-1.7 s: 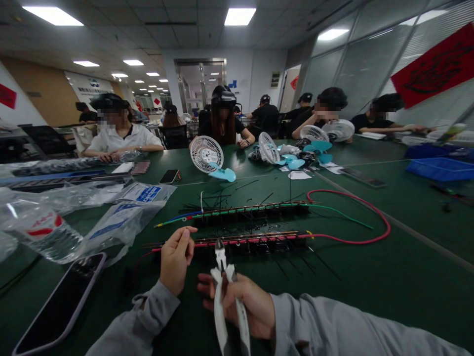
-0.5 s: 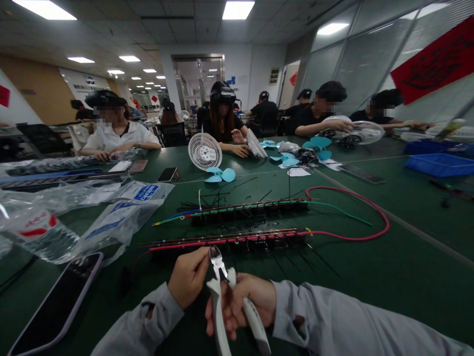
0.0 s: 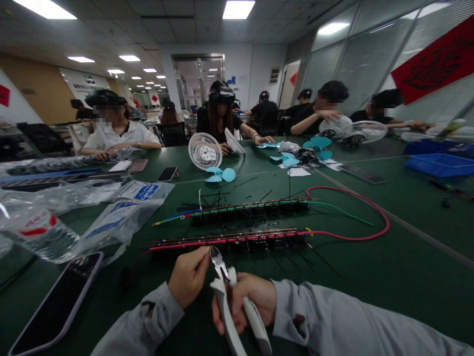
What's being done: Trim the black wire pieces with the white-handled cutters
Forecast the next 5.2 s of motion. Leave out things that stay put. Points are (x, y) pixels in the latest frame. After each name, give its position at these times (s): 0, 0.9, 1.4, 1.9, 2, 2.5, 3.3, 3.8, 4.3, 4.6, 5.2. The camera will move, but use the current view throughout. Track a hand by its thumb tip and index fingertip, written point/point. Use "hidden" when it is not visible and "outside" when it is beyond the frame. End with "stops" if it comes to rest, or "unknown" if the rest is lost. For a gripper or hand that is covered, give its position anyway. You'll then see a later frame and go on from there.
right hand: (234, 307)/(215, 320) (235, 310)/(214, 321) (237, 306)/(221, 315) (233, 298)/(224, 313) (232, 298)/(224, 314) (233, 300)/(224, 315) (237, 300)/(220, 316) (242, 300)/(205, 321) (240, 299)/(208, 326) (241, 299)/(224, 317) (233, 292)/(226, 309)

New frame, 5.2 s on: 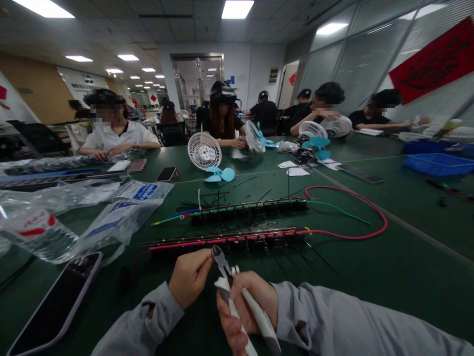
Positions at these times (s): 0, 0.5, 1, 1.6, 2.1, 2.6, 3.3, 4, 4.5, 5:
left hand: (211, 257)/(220, 257) (208, 250)/(214, 248) (209, 254)/(216, 254) (209, 255)/(216, 259) (210, 255)/(219, 256) (210, 255)/(219, 254) (210, 255)/(219, 252) (209, 254)/(216, 251) (208, 255)/(217, 255) (207, 254)/(216, 258)
right hand: (233, 291)/(226, 308) (238, 290)/(211, 312) (239, 296)/(208, 326) (237, 295)/(220, 320) (237, 296)/(222, 316) (236, 296)/(223, 313) (232, 296)/(224, 312) (239, 297)/(209, 322) (237, 297)/(210, 321) (238, 296)/(214, 319)

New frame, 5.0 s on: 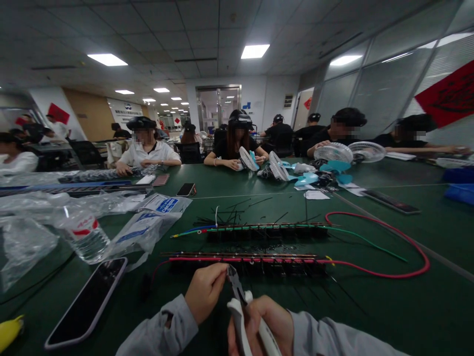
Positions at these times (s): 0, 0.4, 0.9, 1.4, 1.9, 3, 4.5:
left hand: (225, 271)/(232, 276) (226, 270)/(234, 273) (228, 273)/(234, 276) (228, 273)/(233, 279) (227, 271)/(233, 278) (229, 273)/(233, 285) (229, 274)/(231, 288)
right hand: (254, 319)/(230, 339) (254, 316)/(239, 335) (247, 313)/(240, 329) (247, 316)/(239, 334) (254, 315)/(235, 336) (249, 316)/(241, 332) (255, 318)/(231, 346)

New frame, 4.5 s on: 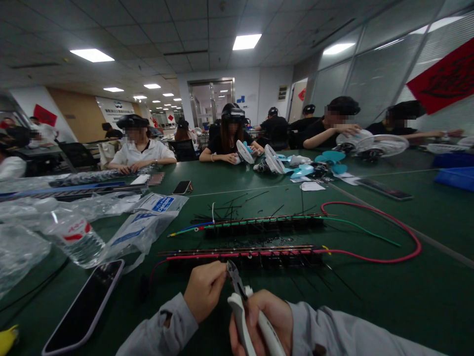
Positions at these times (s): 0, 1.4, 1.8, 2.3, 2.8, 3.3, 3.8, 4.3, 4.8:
left hand: (226, 270)/(228, 284) (226, 270)/(228, 281) (225, 269)/(230, 279) (225, 269)/(230, 279) (224, 269)/(230, 277) (224, 269)/(232, 272) (224, 268)/(232, 274) (224, 269)/(230, 276) (224, 268)/(232, 266)
right hand: (253, 312)/(229, 341) (249, 312)/(241, 333) (252, 311)/(233, 330) (254, 314)/(221, 338) (252, 314)/(221, 343) (252, 313)/(226, 344) (254, 312)/(238, 337) (247, 312)/(240, 332) (254, 311)/(233, 345)

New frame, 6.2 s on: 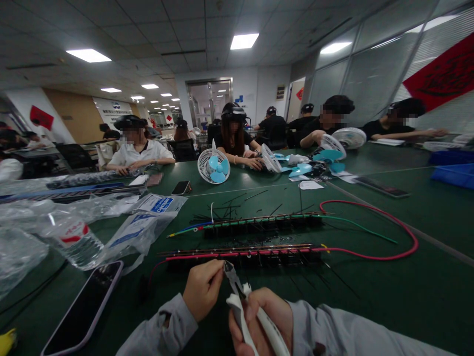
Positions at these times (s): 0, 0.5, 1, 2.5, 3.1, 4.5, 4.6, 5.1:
left hand: (223, 268)/(231, 272) (224, 269)/(230, 276) (223, 269)/(233, 272) (225, 271)/(228, 283) (225, 271)/(232, 278) (224, 271)/(232, 273) stops
right hand: (251, 311)/(238, 336) (248, 310)/(240, 335) (249, 311)/(240, 336) (253, 313)/(231, 347) (253, 313)/(237, 337) (253, 306)/(224, 334) (251, 306)/(221, 337) (252, 306)/(230, 342)

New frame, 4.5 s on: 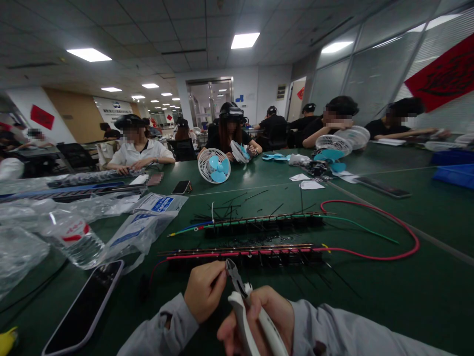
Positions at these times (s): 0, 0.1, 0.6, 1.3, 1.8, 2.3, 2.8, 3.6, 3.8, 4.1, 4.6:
right hand: (254, 306)/(225, 334) (252, 306)/(222, 337) (253, 306)/(231, 342) (254, 310)/(233, 341) (252, 307)/(241, 334) (250, 308)/(239, 336) (252, 309)/(227, 349) (252, 311)/(239, 341) stops

